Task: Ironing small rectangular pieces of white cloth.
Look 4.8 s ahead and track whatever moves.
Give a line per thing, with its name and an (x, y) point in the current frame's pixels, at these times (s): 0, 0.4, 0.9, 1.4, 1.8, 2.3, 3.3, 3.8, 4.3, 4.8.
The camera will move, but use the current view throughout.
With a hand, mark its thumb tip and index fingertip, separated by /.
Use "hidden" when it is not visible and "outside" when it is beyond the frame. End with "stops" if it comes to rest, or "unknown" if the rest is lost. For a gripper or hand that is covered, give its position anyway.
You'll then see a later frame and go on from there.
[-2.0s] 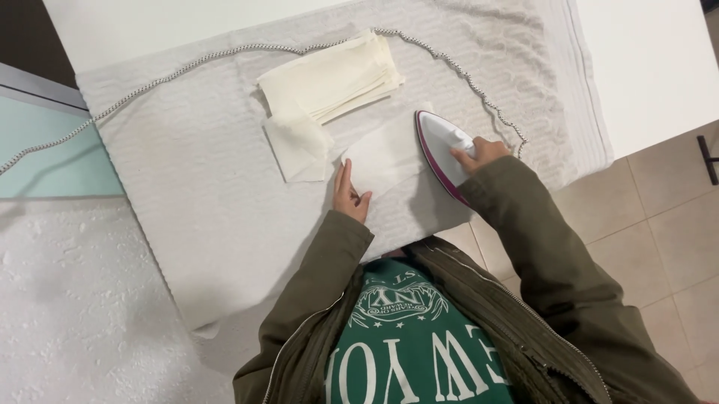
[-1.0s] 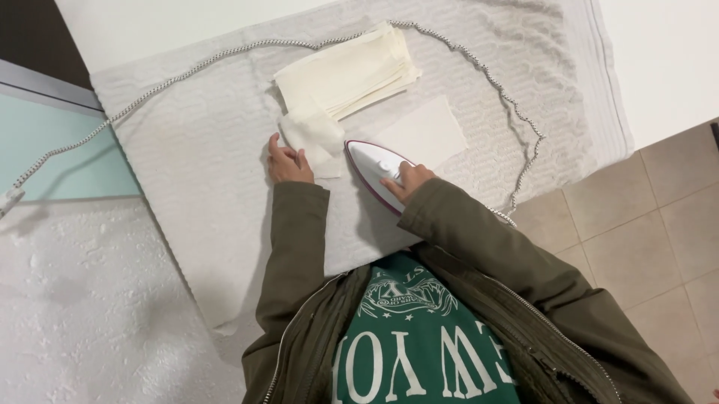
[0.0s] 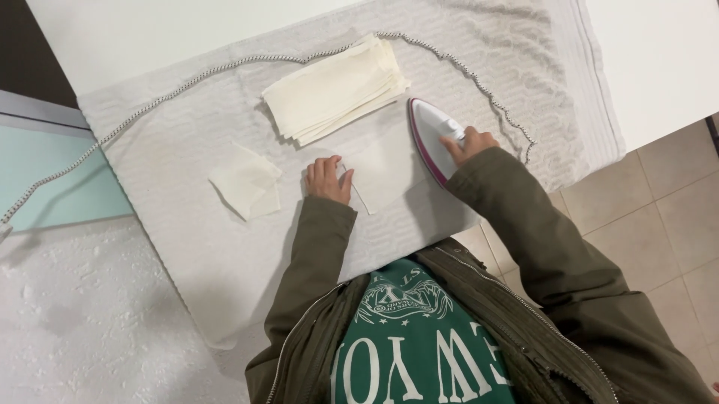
white and magenta iron: (439, 140) (487, 115) (490, 116) (490, 116) (490, 116) (490, 116) (490, 116) (490, 116) (490, 116) (491, 110)
rectangular white cloth strip: (391, 164) (409, 155) (382, 172) (353, 202) (346, 199) (346, 205) (356, 197) (345, 202) (347, 203) (340, 210)
left hand: (351, 173)/(339, 159) (356, 169)/(349, 168) (348, 190)/(342, 186) (324, 189)/(322, 186) (312, 186)/(312, 178) (310, 188)/(310, 183) (304, 198)/(310, 187) (408, 196)/(394, 160) stops
right hand: (443, 139)/(466, 144) (484, 108)/(515, 91) (432, 158)/(426, 150) (415, 168)/(413, 159) (408, 152)/(407, 143) (413, 154)/(411, 149) (417, 153)/(409, 149) (414, 157)/(403, 150) (418, 160)/(407, 152) (494, 104)/(518, 79)

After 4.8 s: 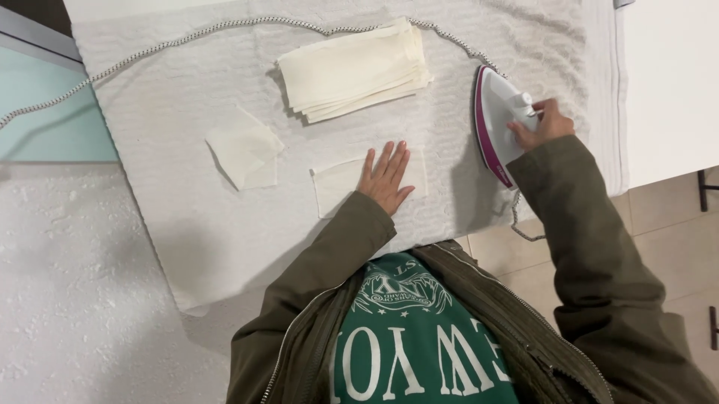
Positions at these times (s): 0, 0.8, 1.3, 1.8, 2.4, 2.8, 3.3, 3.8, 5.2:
white and magenta iron: (508, 123) (460, 152) (432, 148) (429, 148) (392, 149) (371, 152) (362, 152) (382, 159) (373, 158)
left hand: (413, 187)/(407, 150) (395, 183)/(386, 148) (325, 171)/(326, 152) (314, 170)/(319, 162) (312, 176)/(320, 163) (293, 178)/(296, 160) (293, 181)/(294, 162) (309, 185)/(314, 160) (300, 181)/(295, 154)
right hand: (512, 118)/(540, 99) (455, 166)/(475, 146) (430, 165)/(446, 141) (424, 166)/(442, 142) (388, 168)/(404, 143) (366, 170)/(385, 145) (356, 168)/(375, 144) (375, 173)/(392, 148) (365, 173)/(383, 152)

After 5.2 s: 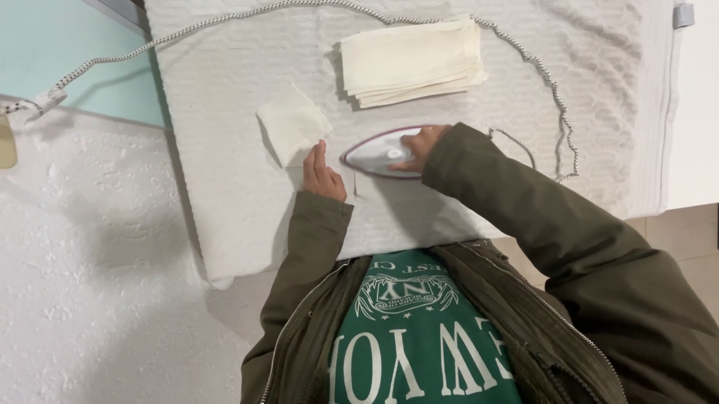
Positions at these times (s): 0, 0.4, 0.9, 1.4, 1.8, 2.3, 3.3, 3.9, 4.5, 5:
white and magenta iron: (399, 154) (400, 151) (478, 155) (535, 142) (545, 146) stops
rectangular white cloth strip: (407, 183) (407, 183) (407, 183) (429, 172) (434, 172) (518, 162) (406, 183) (422, 179) stops
left hand: (324, 170)/(323, 142) (332, 172)/(334, 144) (339, 175)/(354, 154) (418, 152)/(419, 144) (446, 148)/(447, 141) (477, 160)/(479, 145) (360, 168)/(356, 149) (352, 154)/(353, 152) (342, 159)/(352, 154) (340, 159)/(354, 152)
right hand: (390, 168)/(409, 148) (392, 166)/(413, 146) (470, 161)/(496, 153) (529, 148)/(572, 127) (464, 184)/(485, 165) (483, 182)/(484, 170) (436, 184)/(440, 165) (454, 170)/(457, 164) (455, 178)/(455, 172) (458, 177)/(454, 170)

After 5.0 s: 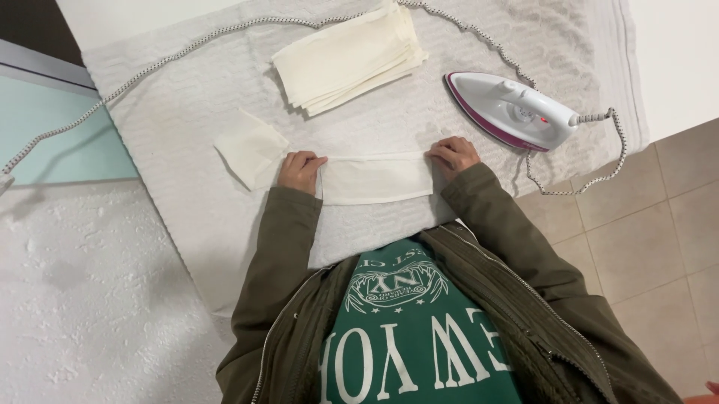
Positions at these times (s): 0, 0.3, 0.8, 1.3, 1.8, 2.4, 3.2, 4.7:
white and magenta iron: (512, 111) (512, 111) (512, 111) (499, 134) (485, 156) (470, 157) (457, 155) (384, 153)
left hand: (313, 169)/(324, 159) (392, 182)/(386, 147) (427, 188)/(418, 152) (424, 186)/(418, 153) (424, 186)/(418, 152) (359, 171)/(358, 144) (338, 166)/(345, 158) (315, 165)/(315, 142)
right hand: (436, 159)/(430, 153) (439, 158)/(431, 151) (470, 131)/(467, 125) (495, 141)/(508, 121) (489, 167)/(502, 144) (469, 169)/(486, 150) (456, 167)/(468, 143) (381, 168)/(390, 141)

